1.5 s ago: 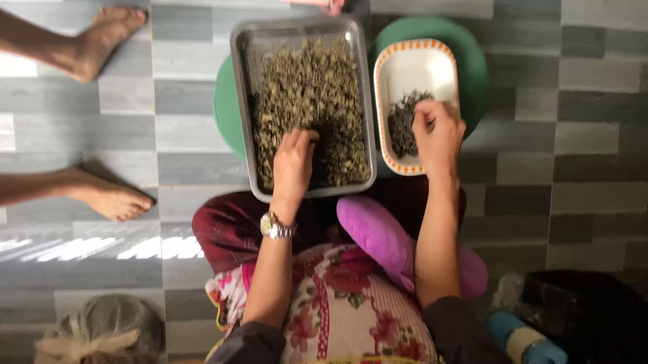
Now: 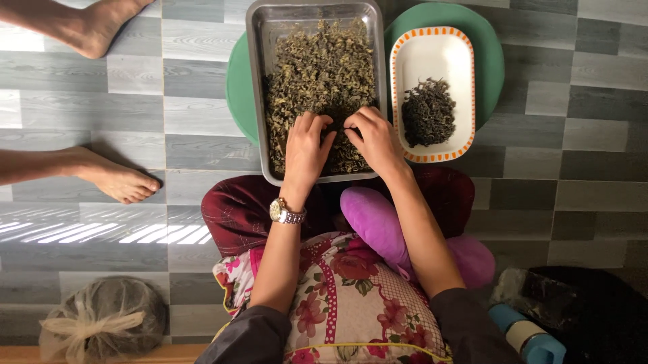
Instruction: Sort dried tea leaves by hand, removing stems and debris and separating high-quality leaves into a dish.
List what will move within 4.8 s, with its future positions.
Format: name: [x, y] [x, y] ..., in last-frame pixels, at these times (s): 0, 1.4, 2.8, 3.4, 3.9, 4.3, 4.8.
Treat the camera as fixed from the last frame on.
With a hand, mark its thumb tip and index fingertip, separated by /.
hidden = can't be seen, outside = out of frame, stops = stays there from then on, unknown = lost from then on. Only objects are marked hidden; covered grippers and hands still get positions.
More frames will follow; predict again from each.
thin dried tea stem: hidden hidden [343, 125] [339, 126] [339, 128] [340, 129] [354, 117]
left hand: [333, 133]/[328, 120] [335, 137]/[333, 126] [337, 131]/[331, 121] [338, 130]/[336, 121] [332, 127]/[331, 122] [332, 125]/[332, 121] [325, 120]/[324, 118]
right hand: [347, 131]/[350, 126] [359, 133]/[361, 117] [352, 126]/[351, 120] [343, 129]/[345, 123] [344, 130]/[346, 125] [344, 131]/[347, 128] [355, 121]/[355, 115]

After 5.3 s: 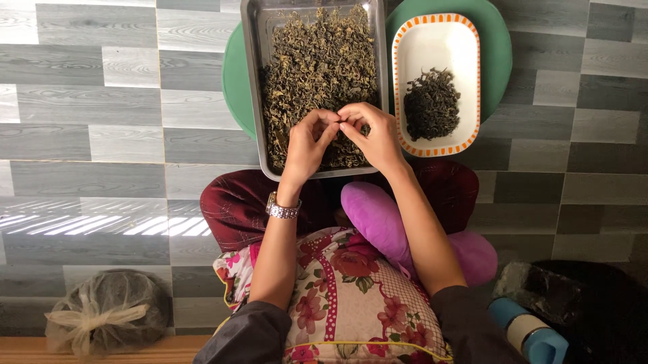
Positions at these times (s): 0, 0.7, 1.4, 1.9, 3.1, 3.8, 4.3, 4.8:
pale dried tea leaf: hidden hidden hidden [339, 120] [333, 114] [322, 116] hidden hidden
left hand: [337, 125]/[336, 118] [314, 113]/[309, 108] [330, 123]/[323, 113] [333, 126]/[333, 119] [327, 117]/[327, 113] [315, 117]/[313, 115] [319, 123]/[315, 122] [323, 121]/[317, 122]
right hand: [341, 124]/[341, 111] [425, 93]/[428, 85] [348, 129]/[354, 128] [346, 126]/[350, 123] [377, 108]/[374, 107] [364, 121]/[369, 112] [355, 124]/[358, 119] [343, 129]/[348, 125]

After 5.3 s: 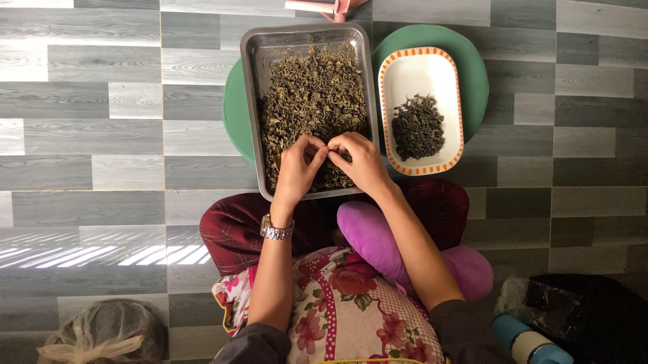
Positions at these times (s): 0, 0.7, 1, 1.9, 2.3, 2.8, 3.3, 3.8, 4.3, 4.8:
left hand: [326, 149]/[322, 146] [316, 153]/[309, 147] [319, 145]/[315, 137] [322, 142]/[321, 135] [315, 139]/[313, 134] [301, 136]/[293, 136] [310, 143]/[298, 139] [322, 165]/[312, 153] [321, 150]/[311, 148] [325, 145]/[321, 143]
right hand: [330, 154]/[332, 145] [336, 146]/[337, 138] [335, 137]/[336, 130] [335, 141]/[332, 133] [342, 135]/[339, 129] [412, 108]/[413, 104] [331, 144]/[340, 136] [333, 141]/[336, 138] [343, 140]/[345, 137] [335, 147]/[337, 143]

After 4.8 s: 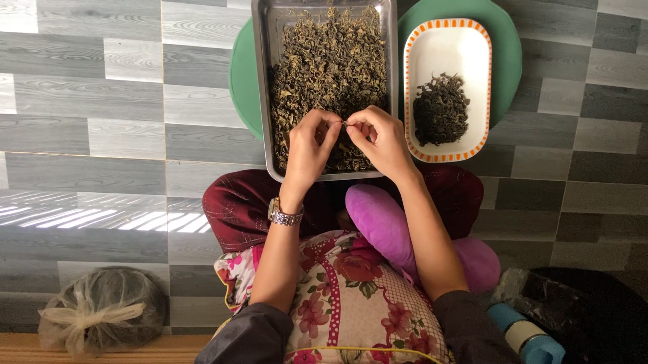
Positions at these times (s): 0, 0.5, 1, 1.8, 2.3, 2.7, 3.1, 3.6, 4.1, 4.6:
left hand: [339, 124]/[335, 121] [341, 127]/[338, 123] [294, 120]/[291, 117] [324, 138]/[319, 124] [324, 130]/[319, 126] [329, 135]/[328, 128] [344, 144]/[340, 135] [345, 140]/[339, 133] [331, 144]/[325, 137] [334, 151]/[329, 144]
right hand: [350, 127]/[352, 123] [353, 127]/[354, 124] [440, 98]/[446, 88] [340, 157]/[342, 151] [340, 147]/[341, 142] [345, 138]/[346, 132] [346, 135]/[348, 130] [351, 134]/[349, 130] [347, 141]/[348, 130] [338, 142]/[339, 140]

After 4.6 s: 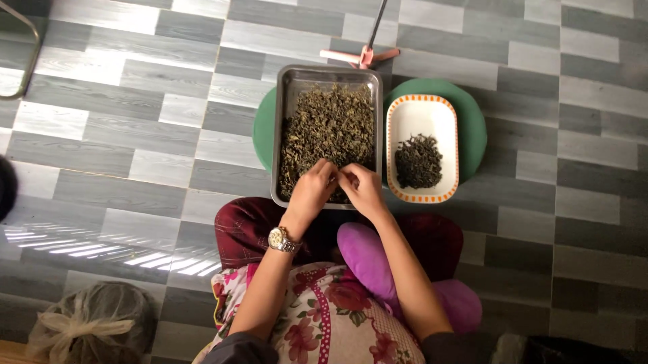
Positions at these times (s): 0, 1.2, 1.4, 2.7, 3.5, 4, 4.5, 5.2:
left hand: [337, 181]/[332, 173] [339, 179]/[335, 153] [338, 177]/[334, 152] [329, 172]/[323, 172] [327, 165]/[324, 158] [327, 166]/[323, 161] [328, 166]/[325, 161] [346, 172]/[341, 160]
right hand: [341, 175]/[342, 175] [344, 174]/[346, 153] [346, 174]/[346, 152] [353, 167]/[352, 156] [344, 172]/[345, 167] [344, 172]/[345, 168] [354, 165]/[354, 162] [353, 166]/[352, 163]

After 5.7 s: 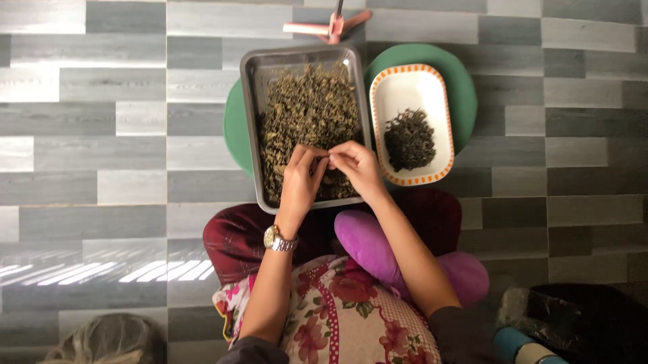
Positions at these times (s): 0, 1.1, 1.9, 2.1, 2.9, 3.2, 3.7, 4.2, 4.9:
left hand: [327, 159]/[325, 153] [328, 165]/[327, 156] [317, 163]/[317, 153] [311, 159]/[314, 153] [286, 181]/[290, 170] [261, 179]/[260, 171] [285, 182]/[295, 168] [369, 139]/[379, 136] [395, 155]/[396, 125]
right hand: [333, 157]/[331, 152] [330, 157]/[324, 159] [339, 156]/[334, 152] [378, 138]/[375, 132] [409, 137]/[411, 136] [409, 137]/[406, 132] [400, 129]/[396, 126] [432, 125]/[405, 129] [426, 132]/[413, 134]

